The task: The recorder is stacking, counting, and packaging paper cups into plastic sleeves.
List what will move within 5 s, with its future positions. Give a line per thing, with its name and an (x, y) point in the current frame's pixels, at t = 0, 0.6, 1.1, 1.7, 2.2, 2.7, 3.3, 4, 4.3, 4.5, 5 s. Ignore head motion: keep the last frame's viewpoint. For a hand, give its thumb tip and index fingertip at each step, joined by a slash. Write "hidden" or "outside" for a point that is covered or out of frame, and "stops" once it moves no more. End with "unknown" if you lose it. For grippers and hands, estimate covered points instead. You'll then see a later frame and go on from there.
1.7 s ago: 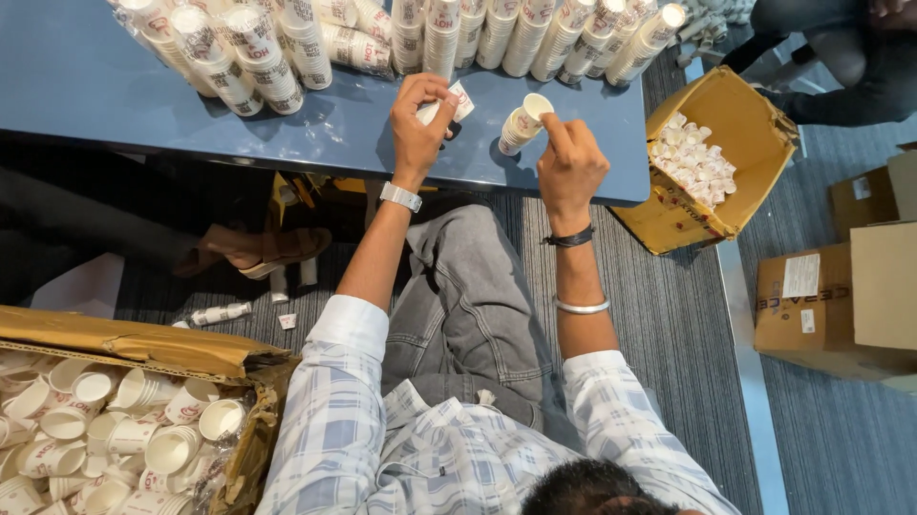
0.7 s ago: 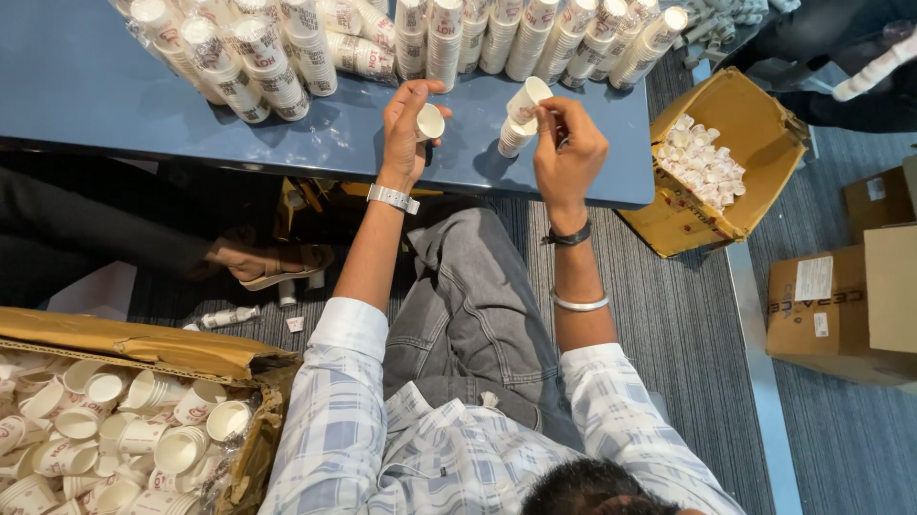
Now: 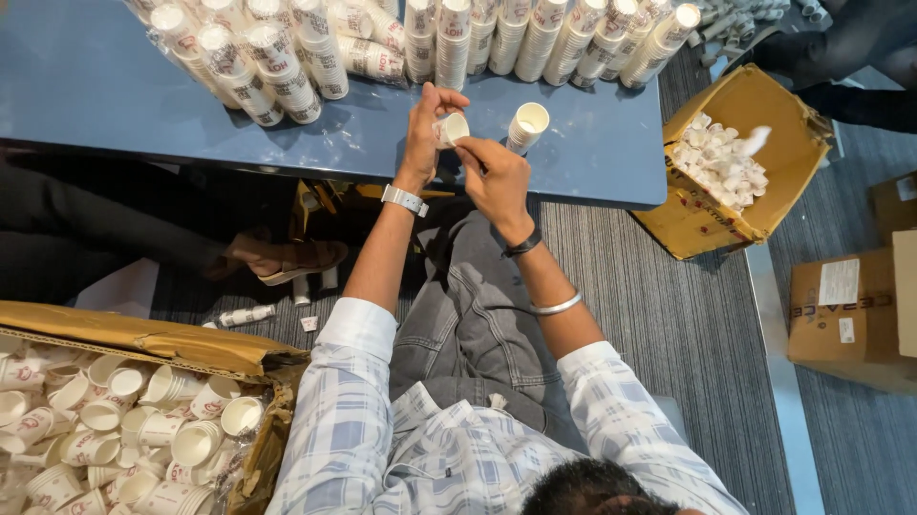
white printed paper cup: (451, 130) (525, 115) (525, 115) hidden hidden hidden hidden hidden hidden hidden hidden
bunch of nested paper cups: hidden hidden hidden hidden hidden hidden hidden (26, 422) (35, 407) outside outside
left hand: (423, 85)/(461, 101) (402, 81)/(457, 101) (453, 94)/(465, 124) outside outside (83, 407)/(24, 404) (65, 405)/(22, 403) (64, 416)/(21, 401) (76, 405)/(26, 395) (30, 408)/outside outside
right hand: (464, 148)/(464, 136) (519, 130)/(540, 88) (453, 205)/(459, 179) (412, 230)/(415, 221) (405, 235)/(411, 225) (401, 234)/(408, 225) (404, 226)/(408, 218) (403, 224)/(411, 218) (404, 223)/(410, 216) (402, 225)/(410, 218) (411, 223)/(417, 214)

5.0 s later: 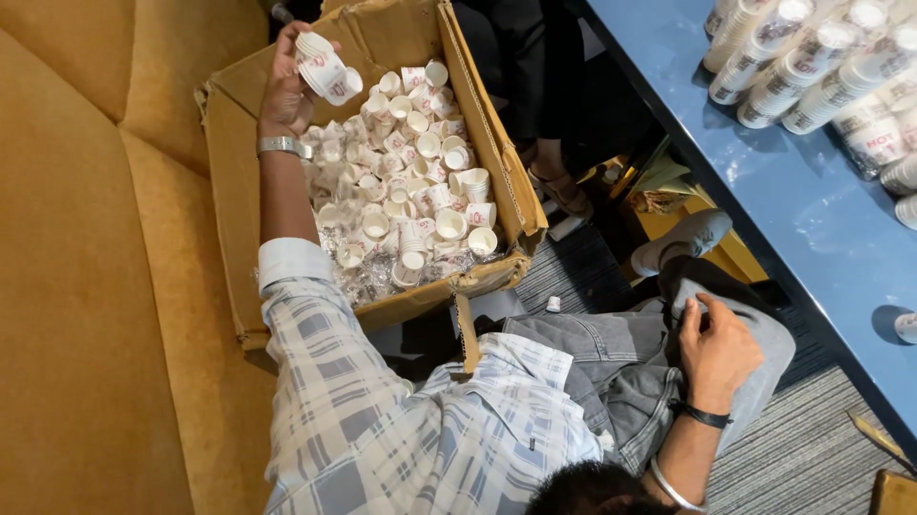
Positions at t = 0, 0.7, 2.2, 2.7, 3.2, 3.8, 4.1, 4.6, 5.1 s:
bunch of nested paper cups: (327, 70) outside (902, 271) (906, 277) (902, 260) (915, 264) (916, 277) outside outside
white printed paper cup: hidden hidden (907, 303) (906, 309) outside outside outside hidden hidden
left hand: (326, 67)/(314, 27) outside (904, 271)/outside (907, 279)/outside (904, 264)/outside outside (912, 287)/outside outside outside
right hand: (692, 302)/(702, 302) (856, 347)/outside outside outside outside outside outside outside outside

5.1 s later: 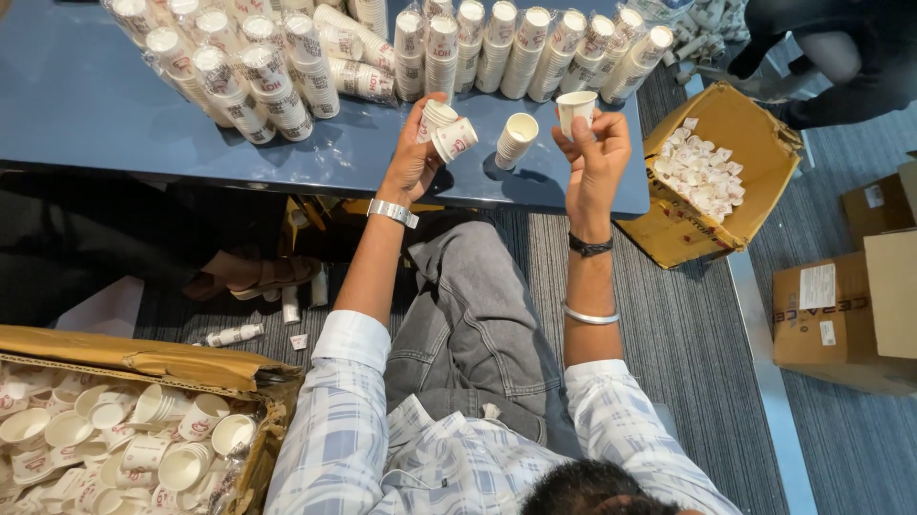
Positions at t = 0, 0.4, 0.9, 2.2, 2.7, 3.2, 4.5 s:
bunch of nested paper cups: (447, 130) (448, 130) (444, 131) (444, 134) (448, 137) (450, 137) (463, 143)
white printed paper cup: (576, 112) (560, 117) (519, 128) hidden hidden hidden hidden
white printed paper cup: hidden hidden hidden (537, 113) (521, 125) hidden hidden
white printed paper cup: hidden hidden hidden (453, 145) (458, 148) (497, 144) hidden
left hand: (454, 135)/(442, 94) (454, 136)/(443, 95) (450, 138)/(440, 97) (451, 136)/(445, 99) (454, 144)/(450, 104) (454, 140)/(462, 113) (464, 153)/(477, 134)
right hand: (577, 121)/(592, 122) (554, 123)/(571, 99) (503, 143)/(524, 103) (526, 129)/(546, 103) (485, 164)/(503, 126) (485, 163)/(502, 127) (491, 158)/(494, 152)

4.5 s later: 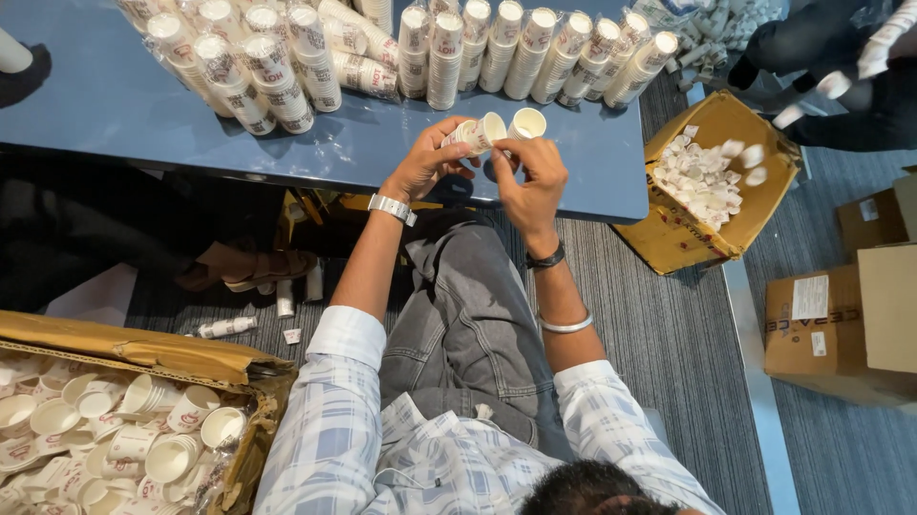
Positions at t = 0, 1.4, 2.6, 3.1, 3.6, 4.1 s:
right hand: (495, 152)/(499, 146) (546, 126)/(549, 118) (545, 126)/(548, 119) (544, 123)/(550, 107) (543, 127)/(550, 110) (474, 159)/(475, 146)

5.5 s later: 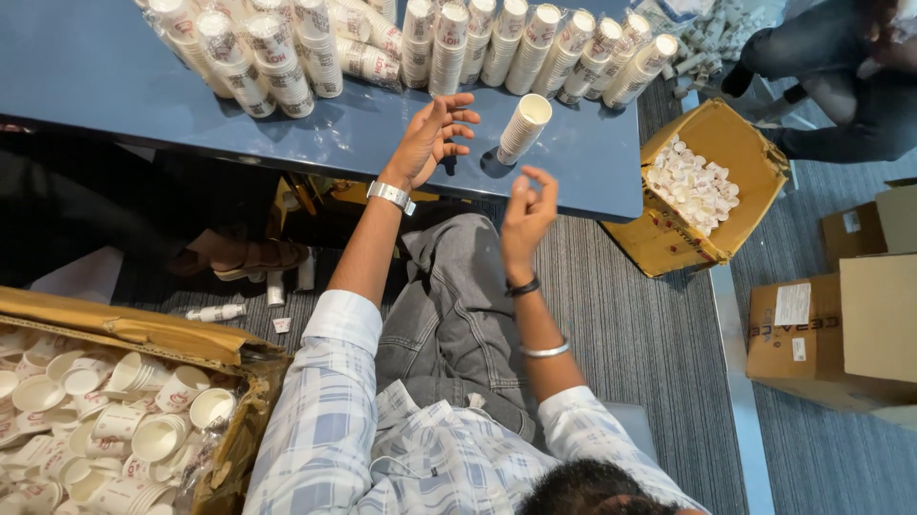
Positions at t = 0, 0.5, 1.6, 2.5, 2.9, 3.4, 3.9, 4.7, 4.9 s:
bunch of nested paper cups: hidden hidden hidden hidden hidden (4, 421) outside (498, 143) (483, 102)
short stack of paper cups: hidden hidden hidden hidden hidden hidden hidden (546, 183) (630, 136)
left hand: (441, 101)/(470, 101) (456, 111)/(436, 98) (77, 443)/(59, 429) (64, 431)/(10, 417) (57, 440)/(39, 410) (50, 425)/(8, 401) outside (505, 138)/(519, 109) (496, 101)/(498, 74)
right hand: (516, 179)/(517, 169) (423, 250)/(430, 242) (414, 251)/(414, 243) (414, 245)/(416, 238) (413, 245)/(416, 237) (409, 244)/(413, 237) (415, 245)/(419, 239) (519, 187)/(563, 150) (608, 139)/(641, 108)

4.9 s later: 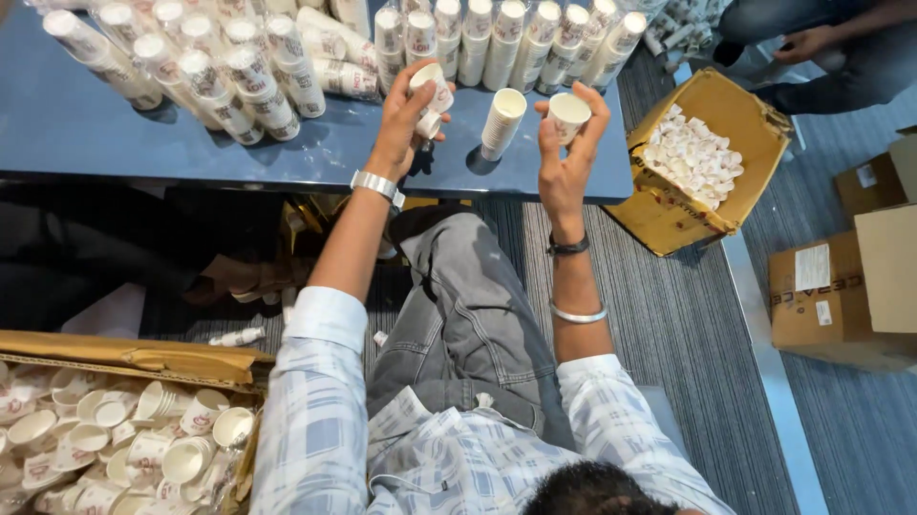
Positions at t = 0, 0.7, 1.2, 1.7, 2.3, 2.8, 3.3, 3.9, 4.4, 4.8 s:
bunch of nested paper cups: (430, 97) (451, 120) (459, 119) (457, 123) (459, 122) (457, 123) (457, 124) (443, 109) (452, 121) (437, 142)
short stack of paper cups: (566, 116) (514, 102) (514, 97) hidden hidden hidden hidden hidden hidden hidden
white printed paper cup: hidden hidden (466, 112) (521, 83) (517, 89) hidden hidden hidden hidden hidden
white printed paper cup: hidden hidden hidden (464, 115) (466, 117) (523, 77) (519, 87) (519, 87) (519, 87) hidden
white printed paper cup: hidden hidden hidden hidden hidden (464, 117) (462, 117) (448, 101) (468, 110) (516, 78)
left hand: (440, 94)/(443, 69) (463, 124)/(462, 99) (471, 138)/(468, 103) (473, 136)/(471, 101) (472, 138)/(474, 108) (473, 137)/(472, 107) (473, 136)/(472, 106) (465, 119)/(452, 87) (476, 130)/(461, 91) (437, 118)/(422, 68)
right hand: (543, 119)/(573, 88) (504, 111)/(527, 79) (476, 124)/(474, 119) (532, 91)/(534, 78) (472, 133)/(472, 126) (543, 85)/(545, 77) (518, 94)/(534, 57) (545, 114)/(547, 97) (477, 131)/(475, 115) (524, 97)/(522, 84)

